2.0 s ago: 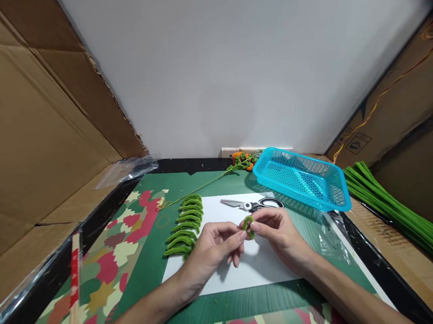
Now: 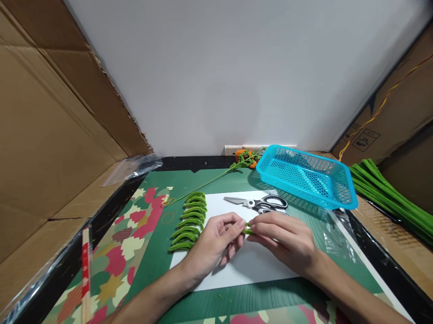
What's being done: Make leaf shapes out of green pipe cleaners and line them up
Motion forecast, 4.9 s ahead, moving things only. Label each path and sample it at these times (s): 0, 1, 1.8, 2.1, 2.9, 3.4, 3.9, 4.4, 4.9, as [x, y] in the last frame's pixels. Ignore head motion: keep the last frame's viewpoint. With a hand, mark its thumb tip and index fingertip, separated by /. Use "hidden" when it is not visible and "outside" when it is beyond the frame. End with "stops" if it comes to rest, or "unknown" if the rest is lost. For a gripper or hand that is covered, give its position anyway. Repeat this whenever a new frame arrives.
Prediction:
small bent green pipe cleaner piece: [247, 229] [249, 224] [248, 226] [248, 228] [252, 221] [249, 225] [249, 228] [247, 227] [251, 234]
left hand: [251, 220]/[244, 237] [250, 224]/[246, 230] [250, 222]/[245, 233] [252, 230]/[248, 234] [241, 221]/[240, 230] [246, 226]/[247, 232] [253, 228]/[247, 232] [248, 229]/[249, 232] [256, 233]/[248, 242]
right hand: [253, 236]/[246, 234] [250, 223]/[254, 213] [255, 228]/[251, 226] [255, 230]/[253, 233] [252, 220]/[259, 231] [251, 222]/[254, 231] [254, 226]/[255, 233] [247, 221]/[254, 234] [260, 234]/[254, 239]

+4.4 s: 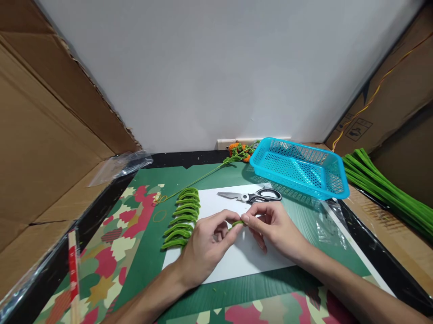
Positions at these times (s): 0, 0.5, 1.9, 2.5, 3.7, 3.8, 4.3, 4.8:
left hand: [241, 225]/[242, 227] [248, 229]/[241, 237] [238, 233]/[239, 243] [246, 228]/[237, 238] [240, 218]/[236, 234] [239, 222]/[232, 238] [245, 227]/[237, 239] [245, 227]/[239, 239]
right hand: [239, 217]/[247, 230] [252, 229]/[246, 234] [238, 216]/[254, 234] [248, 230]/[251, 239] [241, 217]/[243, 228] [241, 222]/[244, 233] [237, 221]/[249, 234] [243, 227]/[247, 234]

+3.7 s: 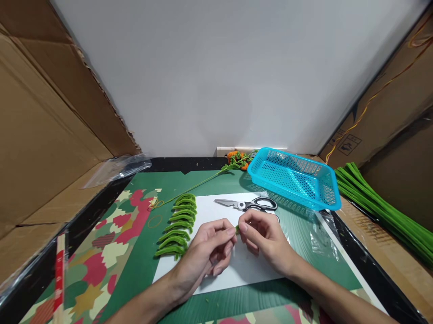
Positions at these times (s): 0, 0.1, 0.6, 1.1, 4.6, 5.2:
small bent green pipe cleaner piece: [237, 229] [237, 233] [239, 231] [236, 232] [248, 227] [253, 229]
left hand: [237, 226]/[232, 243] [236, 230]/[229, 246] [242, 235]/[233, 248] [241, 235]/[235, 248] [238, 275]/[251, 259] [245, 227]/[234, 248]
right hand: [238, 225]/[240, 236] [238, 230]/[241, 241] [234, 229]/[246, 243] [239, 235]/[244, 243] [252, 224]/[253, 231] [249, 228]/[247, 233]

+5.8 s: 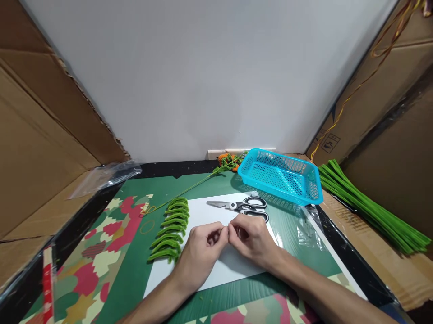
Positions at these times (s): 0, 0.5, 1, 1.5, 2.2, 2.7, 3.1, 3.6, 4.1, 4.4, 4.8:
small bent green pipe cleaner piece: [232, 228] [228, 227] [220, 239] [222, 238] [220, 224] [221, 229] stops
long green pipe cleaner: hidden hidden hidden hidden hidden hidden hidden [361, 171] [259, 171] [271, 159] [280, 164]
long green pipe cleaner: hidden hidden hidden hidden hidden hidden hidden hidden [254, 177] [266, 163] [302, 232]
left hand: [230, 227]/[218, 247] [229, 227]/[220, 247] [226, 225]/[216, 245] [227, 225]/[218, 248] [217, 224]/[221, 227] [217, 216]/[218, 213] [216, 223]/[221, 223] [214, 235]/[219, 250] [202, 219]/[209, 204] [208, 223]/[218, 222] [210, 220]/[217, 213]
right hand: [232, 226]/[232, 238] [233, 231]/[231, 232] [232, 238]/[227, 240] [235, 237]/[228, 242] [250, 206]/[240, 206] [364, 188]/[354, 187] [356, 201]/[354, 201] [377, 192]/[381, 188] [276, 176]/[276, 179] [286, 160]/[287, 167] [293, 173]/[289, 177]

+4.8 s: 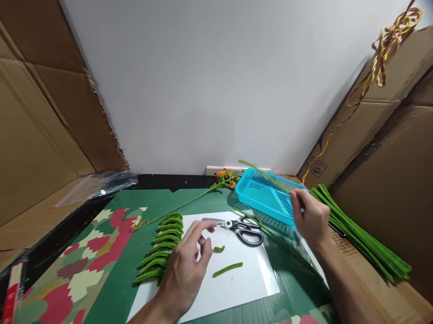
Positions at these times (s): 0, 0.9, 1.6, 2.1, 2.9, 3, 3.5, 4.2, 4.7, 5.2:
long green pipe cleaner: [279, 184] [252, 218] [248, 248] [249, 242] [246, 233] [247, 235] [247, 240] [254, 239] [254, 246] [251, 243]
left hand: [210, 236]/[217, 230] [214, 235]/[218, 245] [249, 263]/[251, 283] [251, 279]/[250, 271] [245, 262]/[246, 260] [245, 262]/[245, 264] [244, 259]/[248, 270] [250, 271]/[249, 290] [253, 285]/[246, 295] unknown
right hand: [291, 195]/[287, 198] [265, 211]/[273, 233] [254, 229]/[250, 229] [253, 220]/[250, 217] [252, 220]/[249, 219] [253, 219]/[249, 219] [253, 224]/[252, 223] [262, 227]/[256, 221] [262, 233]/[259, 231] [256, 234]/[252, 229]

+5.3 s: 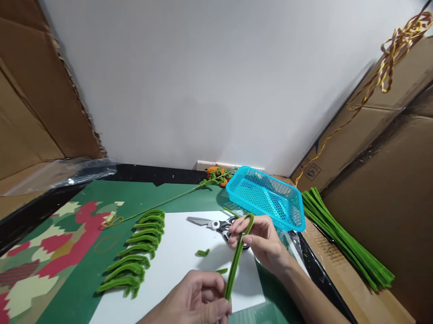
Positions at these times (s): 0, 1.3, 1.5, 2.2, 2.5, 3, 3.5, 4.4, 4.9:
long green pipe cleaner: [237, 254] [242, 238] [240, 237] [243, 237] [242, 235] [243, 237] [243, 235] [241, 239] [238, 235]
left hand: [231, 298]/[223, 310] [229, 274]/[222, 294] [225, 265]/[222, 284] [226, 266]/[222, 284] [230, 266]/[222, 275] [229, 264]/[224, 271] [225, 260]/[220, 285] [223, 264]/[216, 281] [219, 258]/[212, 278]
right hand: [243, 243]/[239, 235] [261, 211]/[251, 218] [260, 212]/[253, 216] [263, 214]/[259, 217] [262, 213]/[257, 216] [264, 217]/[260, 215] [264, 216]/[259, 214] [262, 211]/[258, 210] [261, 210]/[258, 210]

